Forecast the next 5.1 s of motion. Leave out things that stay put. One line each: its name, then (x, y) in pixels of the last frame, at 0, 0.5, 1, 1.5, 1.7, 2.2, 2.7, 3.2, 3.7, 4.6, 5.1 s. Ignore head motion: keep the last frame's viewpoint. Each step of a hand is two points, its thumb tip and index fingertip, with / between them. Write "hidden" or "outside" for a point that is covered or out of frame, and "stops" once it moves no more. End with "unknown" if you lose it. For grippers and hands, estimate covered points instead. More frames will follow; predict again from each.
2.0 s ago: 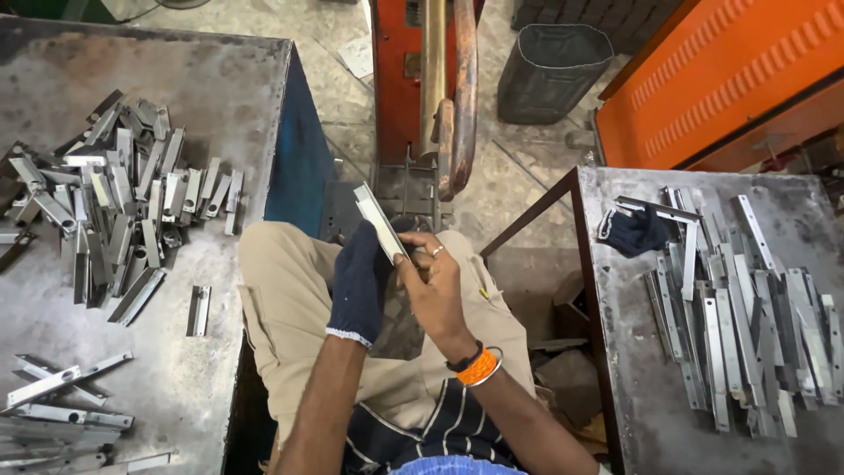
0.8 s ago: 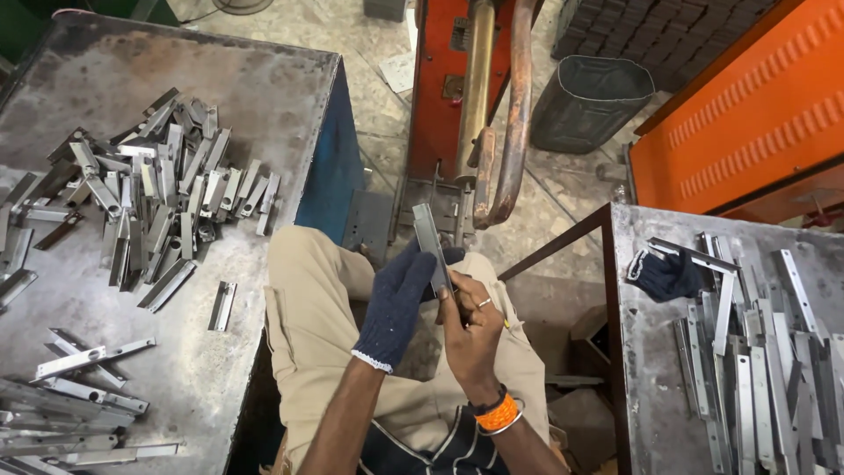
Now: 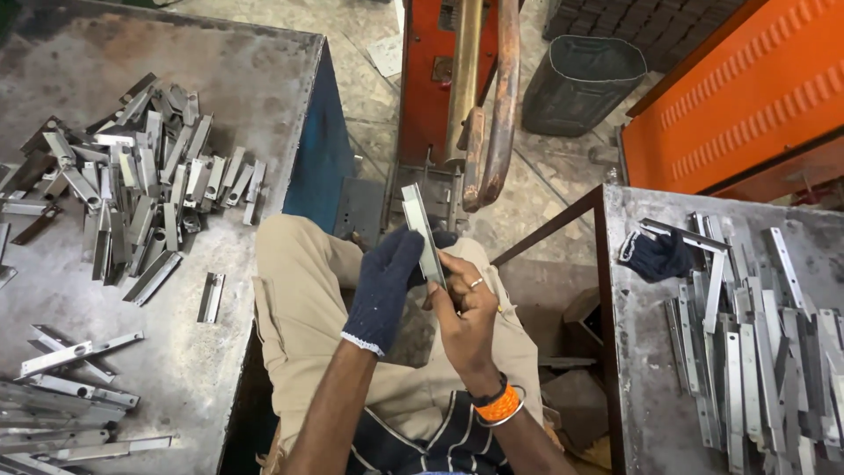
long metal strip with short channel fitted on it: (423, 237) (429, 241) (475, 264) (496, 262) (495, 259) (491, 262) (490, 241) (484, 182) (486, 181) (311, 255) hidden
left hand: (416, 240)/(434, 230) (419, 242)/(434, 232) (467, 253)/(492, 244) (491, 257)/(513, 251) (491, 253)/(516, 251) (484, 234)/(506, 228) (483, 227)/(502, 228) (476, 231)/(482, 237) (491, 242)/(472, 188) (309, 256)/(326, 249) (175, 346)/(152, 340)
right hand: (435, 284)/(437, 253) (440, 291)/(444, 257) (471, 319)/(488, 286) (490, 309)/(501, 289) (492, 307)/(502, 286) (491, 294)/(498, 274) (484, 300)/(501, 251) (478, 235)/(494, 198) (479, 244)/(494, 210) (338, 285)/(332, 260) (296, 352)/(289, 337)

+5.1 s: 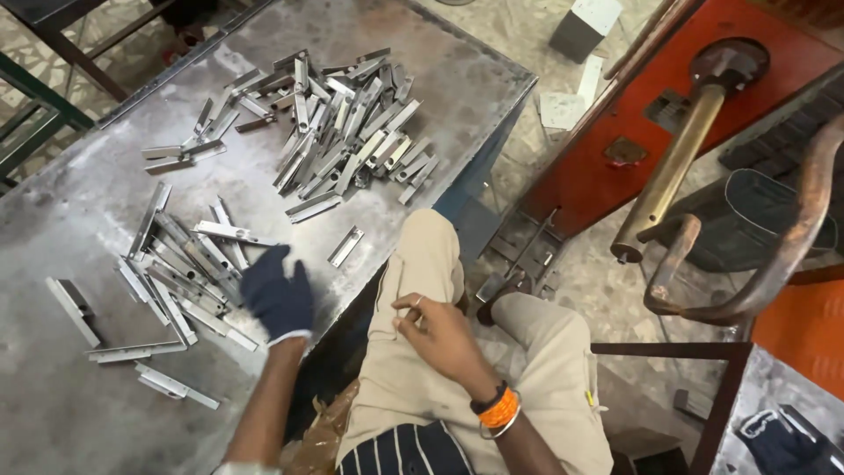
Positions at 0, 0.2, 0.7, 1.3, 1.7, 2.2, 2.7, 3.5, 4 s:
short metal channel: (346, 247) (343, 245) (454, 252) (397, 232) (354, 238) (397, 214) (425, 224) (646, 406) (636, 403)
short metal channel: hidden hidden hidden hidden hidden (341, 231) (358, 232) stops
left hand: (300, 263)/(288, 249) (334, 252)/(326, 250) (431, 241)/(430, 241) (391, 241)/(382, 215) (354, 249)/(346, 224) (349, 243)/(334, 226) (413, 241)/(407, 223) (655, 397)/(660, 405) (642, 390)/(650, 398)
right hand: (397, 322)/(396, 306) (414, 316)/(412, 301) (494, 275)/(493, 262) (421, 233)/(420, 230) (383, 226)/(382, 226) (424, 209)/(427, 212) (454, 226)/(455, 227) outside outside

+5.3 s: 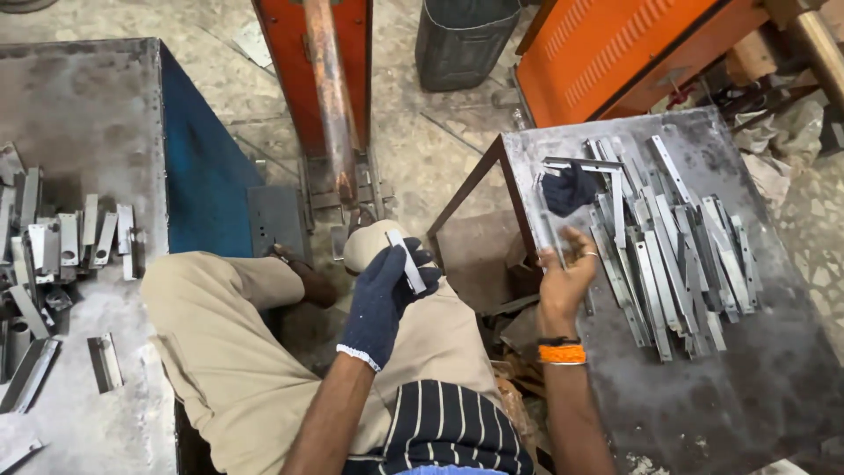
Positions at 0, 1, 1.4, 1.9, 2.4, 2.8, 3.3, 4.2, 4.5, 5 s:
short metal channel: (406, 261) (270, 249) (291, 241) (322, 232) (333, 228) (329, 232) (322, 234) (340, 231) stops
long metal strip with holes: (551, 235) (337, 234) (310, 251) (333, 245) (342, 242) (337, 244) (331, 243) (346, 241) stops
left hand: (396, 250)/(415, 243) (236, 245)/(268, 231) (278, 241)/(300, 231) (316, 246)/(334, 229) (333, 252)/(341, 235) (325, 250)/(334, 230) (315, 244)/(335, 227) (334, 258)/(340, 238) (335, 245)/(349, 227) (341, 256)/(337, 230)
right hand: (547, 248)/(562, 229) (369, 257)/(364, 234) (338, 280)/(330, 251) (345, 277)/(344, 255) (352, 274)/(351, 251) (348, 282)/(343, 251) (352, 277)/(346, 250) (358, 276)/(354, 248) stops

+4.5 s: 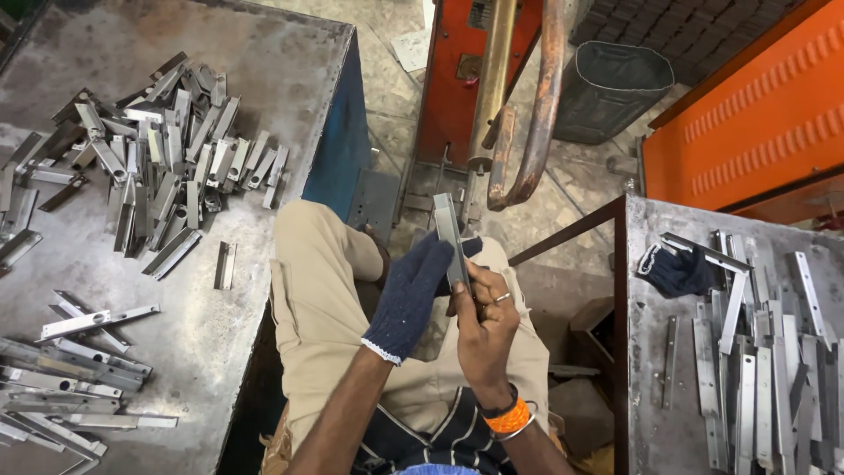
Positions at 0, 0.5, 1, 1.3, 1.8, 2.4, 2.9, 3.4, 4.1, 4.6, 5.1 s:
short metal channel: (450, 240) (451, 241) (451, 241) (450, 241) (446, 244) (442, 243) (459, 248) (490, 252) (506, 240) (508, 228) (503, 157)
long metal strip with holes: (452, 251) (453, 252) (453, 252) (452, 252) (450, 252) (448, 252) (464, 257) (493, 262) (509, 253) (509, 244) (502, 173)
left hand: (445, 253)/(457, 242) (442, 265)/(444, 241) (442, 261)/(450, 244) (441, 260)/(446, 238) (440, 249)/(452, 241) (442, 250)/(428, 202) (459, 258)/(448, 208) (491, 265)/(478, 205) (503, 228)/(465, 165) (506, 224)/(478, 176) (497, 217)/(490, 181)
right hand: (458, 286)/(462, 262) (458, 287)/(463, 262) (458, 289)/(465, 264) (458, 290)/(463, 263) (454, 294)/(458, 259) (453, 289)/(457, 259) (464, 300)/(473, 270) (492, 312)/(505, 275) (504, 275)/(511, 249) (497, 296)/(518, 247) (494, 227)/(510, 183)

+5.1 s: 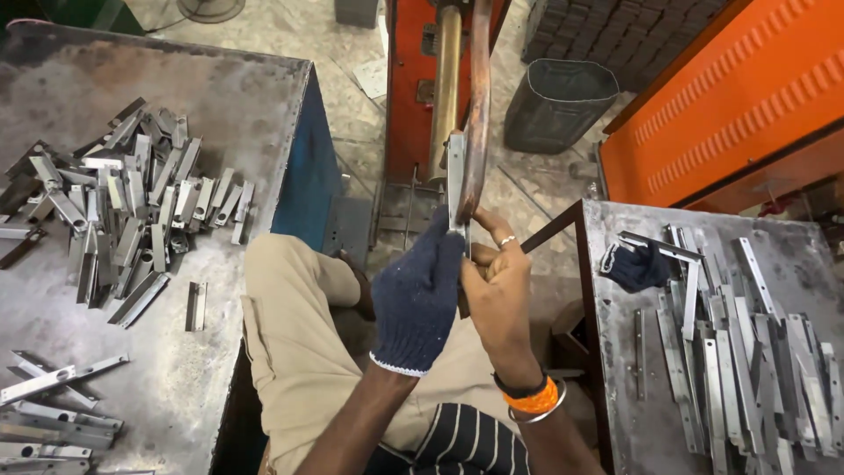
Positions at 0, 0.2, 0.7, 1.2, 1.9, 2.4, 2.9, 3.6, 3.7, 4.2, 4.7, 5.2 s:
short metal channel: (456, 185) (462, 180) (469, 259) (391, 239) outside hidden hidden hidden hidden hidden hidden hidden
short metal channel: (195, 306) (195, 306) (195, 306) (195, 306) (195, 306) (195, 302) (324, 251) (470, 300) (478, 296) (555, 325) (533, 312) (513, 304)
long metal strip with holes: (458, 201) (463, 196) (471, 272) (397, 254) outside hidden hidden hidden hidden hidden hidden hidden
long metal strip with holes: hidden hidden hidden hidden hidden hidden hidden hidden hidden (648, 337) (672, 331) (626, 291)
left hand: (455, 244)/(446, 209) (454, 252)/(447, 205) (460, 292)/(453, 243) (395, 285)/(386, 250) (87, 437)/outside (198, 309)/(178, 299) (320, 258)/(324, 261) (485, 308)/(495, 300) (489, 298)/(500, 296) (569, 321)/(572, 315) (545, 304)/(550, 299) (523, 296)/(529, 290)
right hand: (456, 252)/(468, 208) (462, 254)/(472, 210) (467, 291)/(480, 246) (412, 304)/(417, 266) (265, 396)/(255, 376) (308, 372)/(300, 356) (367, 296)/(369, 276) (509, 319)/(495, 328) (550, 316)/(536, 325) (621, 354)/(628, 365) (670, 336)/(667, 343) (640, 283)/(653, 283)

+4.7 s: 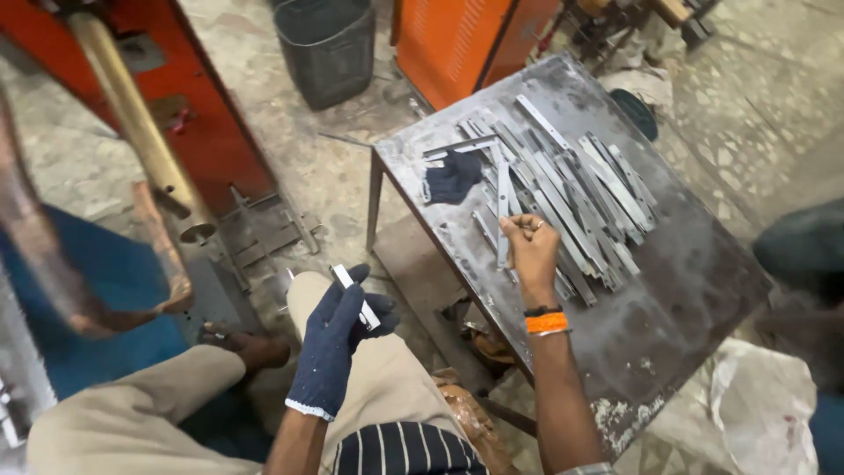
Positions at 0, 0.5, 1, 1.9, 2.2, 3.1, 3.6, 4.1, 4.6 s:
short metal channel: (356, 297) (332, 303) (273, 356) (216, 341) (215, 344) (226, 327) (222, 330) (219, 334) (221, 337)
long metal strip with holes: (504, 215) (422, 222) (363, 299) (198, 364) (196, 369) (205, 354) (200, 358) (197, 365) (199, 370)
left hand: (352, 289)/(366, 271) (319, 300)/(335, 281) (254, 355)/(272, 338) (192, 379)/(220, 355) (175, 380)/(201, 344) (188, 376)/(206, 337) (182, 379)/(202, 342) (180, 380)/(208, 351) (180, 381)/(213, 358)
right hand: (504, 222)/(506, 228) (427, 208)/(439, 199) (359, 301)/(353, 286) (232, 395)/(205, 361) (234, 397)/(213, 366) (250, 381)/(237, 363) (248, 383)/(238, 368) (245, 390)/(231, 374) (248, 409)/(235, 381)

